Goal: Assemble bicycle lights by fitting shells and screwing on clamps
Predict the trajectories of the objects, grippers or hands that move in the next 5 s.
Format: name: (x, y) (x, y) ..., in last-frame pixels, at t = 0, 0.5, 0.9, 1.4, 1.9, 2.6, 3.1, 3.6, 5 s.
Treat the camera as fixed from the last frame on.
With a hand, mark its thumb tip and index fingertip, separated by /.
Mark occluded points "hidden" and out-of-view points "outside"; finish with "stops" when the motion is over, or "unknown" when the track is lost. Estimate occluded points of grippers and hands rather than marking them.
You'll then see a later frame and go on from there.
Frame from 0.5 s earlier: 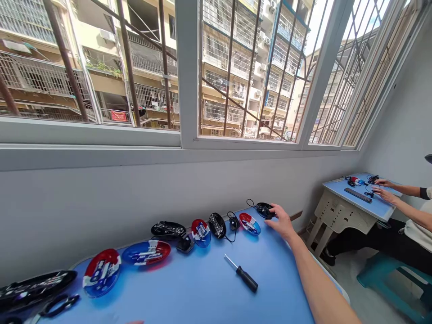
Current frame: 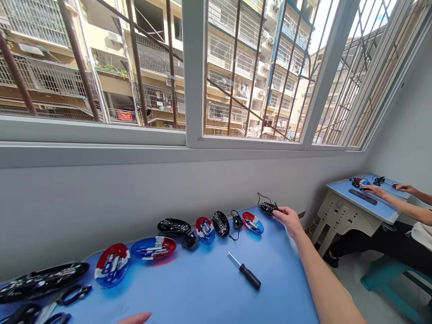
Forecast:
black oval bicycle light base with wired switch and clamp: (268, 208) (236, 233) (191, 295) (189, 309) (192, 300) (194, 299) (196, 296) (192, 300) (195, 298)
right hand: (275, 211)/(277, 210) (251, 244)/(251, 233) outside/(195, 315) outside outside outside outside outside outside

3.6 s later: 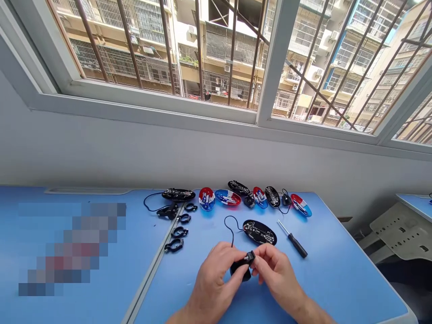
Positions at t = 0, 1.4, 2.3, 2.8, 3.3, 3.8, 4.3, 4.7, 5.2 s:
left hand: (241, 262)/(251, 265) (245, 260)/(252, 262) (246, 268)/(254, 268) (246, 267)/(250, 271) (247, 270)/(248, 268) (243, 265)/(255, 271) (236, 266)/(247, 268) stops
right hand: (251, 255)/(251, 264) (251, 257)/(248, 267) (252, 265)/(255, 271) (252, 261)/(256, 271) (254, 268)/(256, 274) (249, 259)/(249, 264) (241, 262)/(247, 266) (248, 261)/(246, 265) (244, 263)/(249, 267)

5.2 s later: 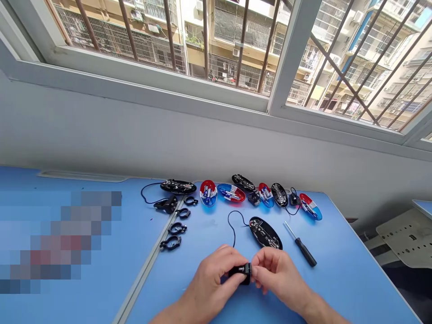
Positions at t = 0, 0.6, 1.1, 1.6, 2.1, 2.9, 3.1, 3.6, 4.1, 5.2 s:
left hand: (240, 273)/(253, 278) (239, 265)/(245, 269) (238, 266)/(246, 273) (239, 267)/(244, 270) (239, 268)/(246, 272) (237, 267)/(245, 270) (238, 268)/(245, 270) (241, 277)/(246, 279) (241, 274)/(245, 276) (242, 277)/(243, 277)
right hand: (248, 271)/(252, 275) (250, 268)/(251, 268) (248, 261)/(251, 270) (250, 260)/(251, 271) (248, 270)/(252, 270) (249, 270)/(251, 266) (251, 269)/(252, 267) (253, 276)/(255, 274) stops

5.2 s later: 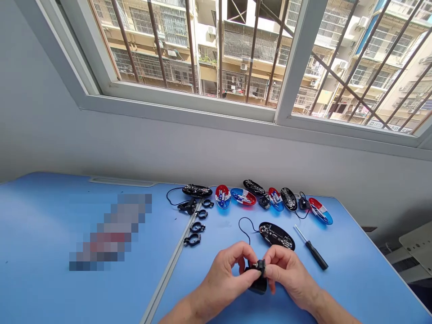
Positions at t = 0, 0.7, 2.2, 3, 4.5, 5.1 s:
left hand: (255, 270)/(256, 270) (257, 272)/(255, 269) (250, 252)/(252, 247) (255, 280)/(258, 268) (239, 261)/(244, 244) (230, 258)/(243, 238)
right hand: (263, 269)/(265, 271) (263, 269)/(260, 270) (260, 282)/(262, 247) (257, 281)/(262, 248) (277, 245)/(279, 225) (276, 247)/(277, 228)

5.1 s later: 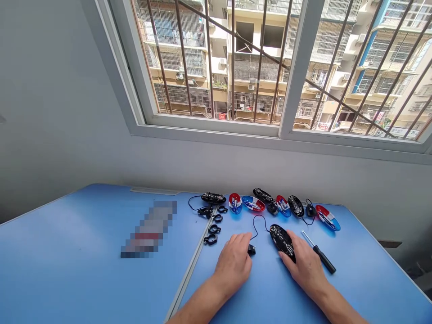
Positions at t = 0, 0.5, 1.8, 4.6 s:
black oval bicycle light base with wired switch and clamp: (283, 242) (279, 246) (270, 268) (268, 268)
left hand: (242, 256)/(254, 239) (244, 257)/(249, 231) (261, 289)/(270, 260) (264, 280)/(268, 257)
right hand: (285, 249)/(285, 231) (281, 253)/(280, 234) (275, 283)/(267, 256) (330, 222)/(327, 224)

